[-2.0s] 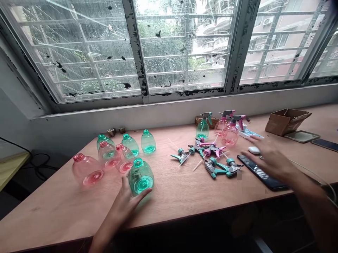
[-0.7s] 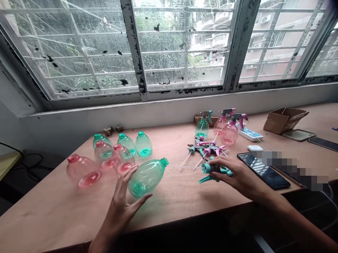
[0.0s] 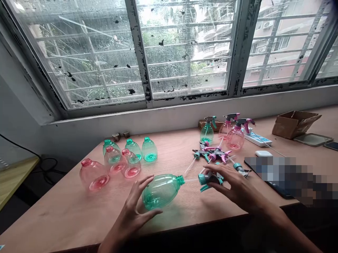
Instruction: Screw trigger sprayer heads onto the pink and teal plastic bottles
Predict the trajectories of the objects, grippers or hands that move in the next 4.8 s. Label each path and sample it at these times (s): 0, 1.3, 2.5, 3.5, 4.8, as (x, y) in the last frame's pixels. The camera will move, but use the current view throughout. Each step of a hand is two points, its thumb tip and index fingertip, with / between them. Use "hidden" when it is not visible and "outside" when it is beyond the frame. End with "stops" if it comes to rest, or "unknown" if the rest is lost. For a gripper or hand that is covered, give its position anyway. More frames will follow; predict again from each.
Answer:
translucent teal plastic bottle: (162, 191) (181, 200) stops
teal and gray trigger sprayer head: (210, 181) (215, 193) stops
left hand: (159, 208)/(154, 178) (180, 222)/(163, 176) (178, 219)/(166, 179) (179, 218)/(163, 177) (180, 220)/(164, 177)
right hand: (209, 184)/(202, 169) (203, 196)/(202, 187) (204, 196)/(204, 194) (205, 195)/(204, 191) (205, 195)/(203, 190)

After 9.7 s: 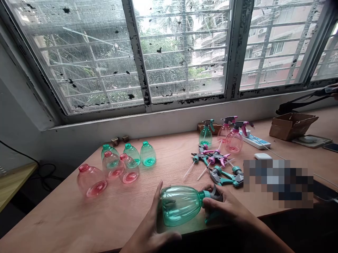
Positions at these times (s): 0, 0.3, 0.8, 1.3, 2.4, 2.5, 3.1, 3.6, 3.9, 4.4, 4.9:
left hand: (178, 231)/(160, 183) (176, 226)/(162, 183) (176, 225)/(162, 183) (176, 226)/(161, 182) (178, 229)/(163, 183) (177, 227)/(165, 185) (175, 226)/(164, 184) (176, 226)/(164, 183) (175, 227)/(162, 184) (176, 224)/(163, 184) (176, 223)/(163, 184)

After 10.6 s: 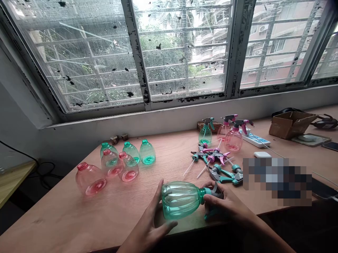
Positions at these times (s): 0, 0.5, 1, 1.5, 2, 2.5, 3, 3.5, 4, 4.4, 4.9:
right hand: (203, 196)/(202, 191) (203, 198)/(202, 191) (203, 201)/(202, 194) stops

